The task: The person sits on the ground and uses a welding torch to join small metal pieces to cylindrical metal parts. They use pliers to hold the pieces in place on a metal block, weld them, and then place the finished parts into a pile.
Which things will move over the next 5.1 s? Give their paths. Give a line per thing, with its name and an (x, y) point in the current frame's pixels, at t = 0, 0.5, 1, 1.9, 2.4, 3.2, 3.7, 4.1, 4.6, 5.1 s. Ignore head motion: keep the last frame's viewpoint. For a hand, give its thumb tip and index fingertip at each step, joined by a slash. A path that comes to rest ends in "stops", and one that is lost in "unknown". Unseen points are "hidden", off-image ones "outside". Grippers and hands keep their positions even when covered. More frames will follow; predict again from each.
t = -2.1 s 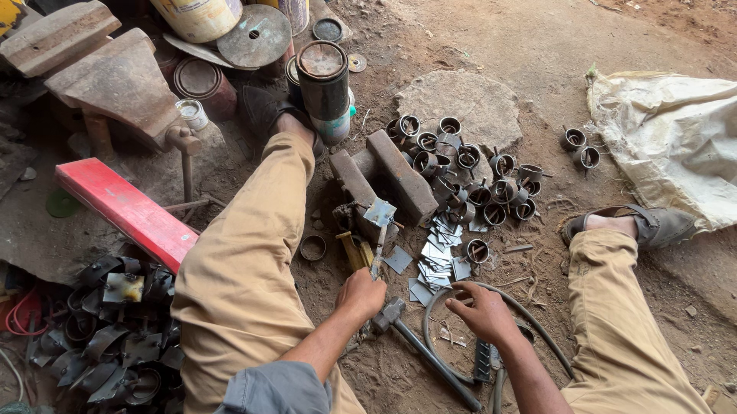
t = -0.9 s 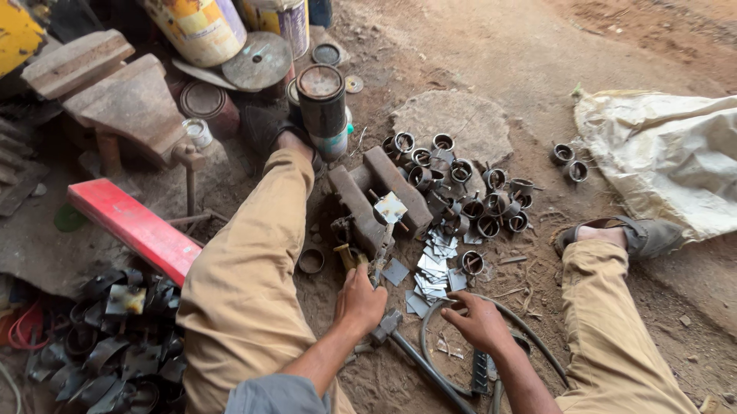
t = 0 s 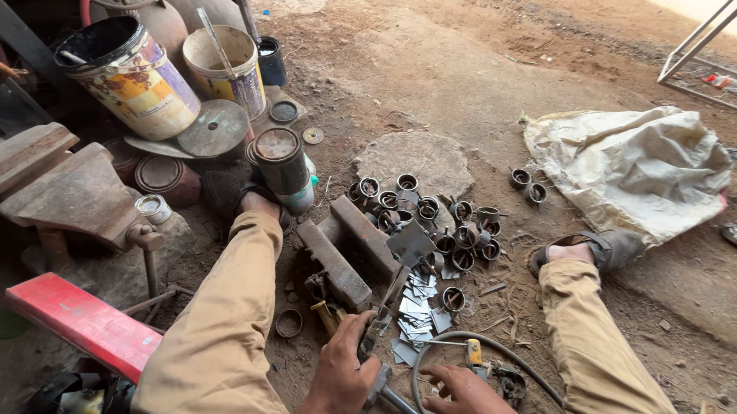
metal pliers: (382, 316) (369, 325) (350, 336) (374, 358) (372, 355) (377, 357) (384, 368) (389, 373) (387, 361) (374, 345)
metal cylinder with pin, plate and wire ring: (411, 244) (401, 235) (394, 237) (433, 269) (437, 270) (445, 276) (459, 295) (465, 304) (452, 293) (422, 259)
left hand: (371, 352)/(362, 302) (363, 356)/(391, 338) (324, 379)/(351, 385) (344, 395)/(378, 401) (346, 395)/(382, 400) (351, 400)/(387, 398) (358, 404)/(379, 408) (370, 405)/(391, 409) (369, 391)/(373, 400) (363, 388)/(391, 383)
right hand: (428, 402)/(425, 373) (422, 403)/(420, 372) (421, 403)/(417, 372) (478, 296)/(480, 294) (462, 287)/(467, 281) (484, 300)/(484, 298) (492, 310)/(497, 305) (499, 322)/(485, 325) (508, 317)/(494, 327) (497, 320)/(484, 329)

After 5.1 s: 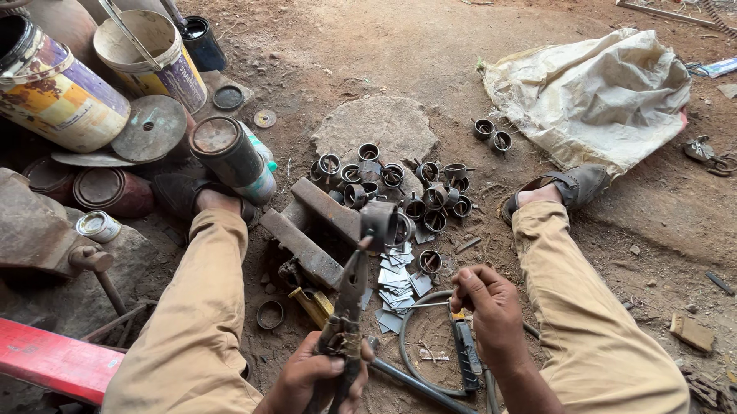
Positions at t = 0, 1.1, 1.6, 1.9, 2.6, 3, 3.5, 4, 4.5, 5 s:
metal pliers: (344, 322) (372, 355) (377, 361) (372, 355) (367, 367) (358, 369) (357, 365) (330, 314) (325, 315) (322, 318)
metal cylinder with pin, plate and wire ring: (381, 227) (433, 266) (445, 274) (435, 267) (441, 279) (434, 284) (435, 285) (356, 230) (331, 237) (327, 251)
yellow and black welding electrode holder: (464, 344) (464, 344) (464, 344) (464, 344) (464, 344) (464, 344) (464, 344) (459, 338) (459, 332) (446, 301)
left hand: (337, 366)/(367, 356) (353, 391)/(387, 385) (349, 397)/(383, 380) (342, 393)/(379, 369) outside outside/(369, 413) outside/(368, 407) (349, 348)/(353, 332) (347, 325)/(345, 322) (348, 327)/(345, 327)
right hand: (467, 273)/(456, 285) (454, 272)/(451, 260) (472, 282)/(480, 267) (525, 263)/(533, 256) (515, 258)/(516, 250) (496, 258)/(492, 253) (491, 259)/(487, 255) (453, 310)/(481, 302) (451, 333)/(465, 345) (451, 303)/(452, 310)

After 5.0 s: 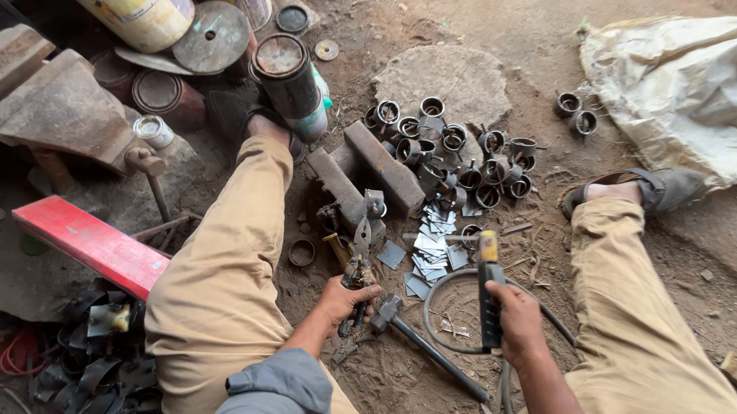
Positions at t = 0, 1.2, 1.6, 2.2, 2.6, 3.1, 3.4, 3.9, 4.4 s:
yellow and black welding electrode holder: (489, 284) (435, 274) stops
left hand: (382, 285)/(377, 284) (375, 297)/(368, 301) stops
right hand: (492, 286)/(490, 293) (412, 287)/(434, 264) (409, 288)/(430, 265) (409, 286)/(433, 259) stops

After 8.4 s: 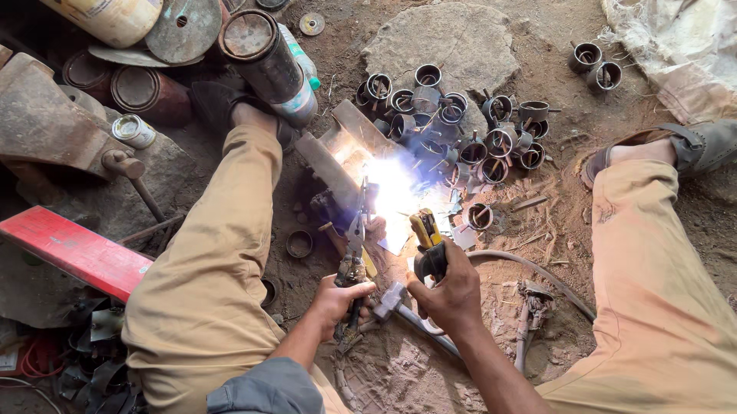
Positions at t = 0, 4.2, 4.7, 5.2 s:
metal pliers: (351, 265) (364, 254) (367, 255) (370, 265)
metal cylinder with pin, plate and wire ring: (370, 198) (370, 152) (364, 182) (372, 196)
yellow and black welding electrode holder: (430, 255) (509, 240) (469, 246) (450, 250)
left hand: (373, 286)/(368, 288) (285, 72)/(282, 78) (296, 109)/(293, 112) (395, 280)/(390, 280)
right hand: (414, 279)/(432, 249) (479, 240)/(505, 233) (441, 256)/(463, 239) (425, 261)/(447, 239)

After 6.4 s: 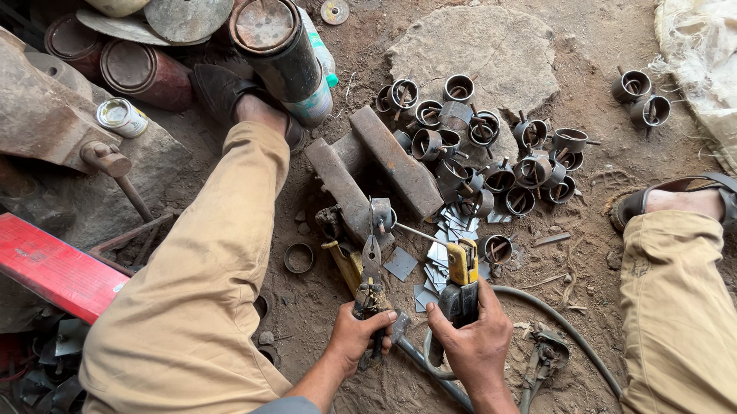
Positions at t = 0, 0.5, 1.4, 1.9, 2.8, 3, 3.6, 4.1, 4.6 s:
metal pliers: (370, 293) (370, 294) (370, 294) (370, 295) (371, 296) (371, 296) (382, 279) (391, 293) (393, 292)
metal cylinder with pin, plate and wire ring: (381, 215) (382, 215) (381, 216) (380, 216) (381, 217) (381, 217) (394, 187) (429, 172) (429, 171)
yellow and black welding electrode holder: (461, 293) (462, 293) (457, 293) (458, 293) (488, 291) (485, 292) (522, 287) (538, 285) (531, 283)
left hand: (394, 314)/(389, 314) (395, 314)/(389, 314) (394, 315)/(389, 315) (394, 317)/(390, 316) (393, 316)/(389, 315) (394, 316)/(389, 315) (351, 174)/(348, 179) (289, 73)/(285, 84) (286, 75)/(280, 85)
right hand: (432, 304)/(457, 284) (433, 303)/(458, 280) (430, 305)/(456, 283) (431, 306)/(455, 280) (457, 295)/(486, 279) (454, 296)/(483, 278) (489, 287)/(512, 282) (506, 284)/(527, 278) (498, 285)/(521, 277)

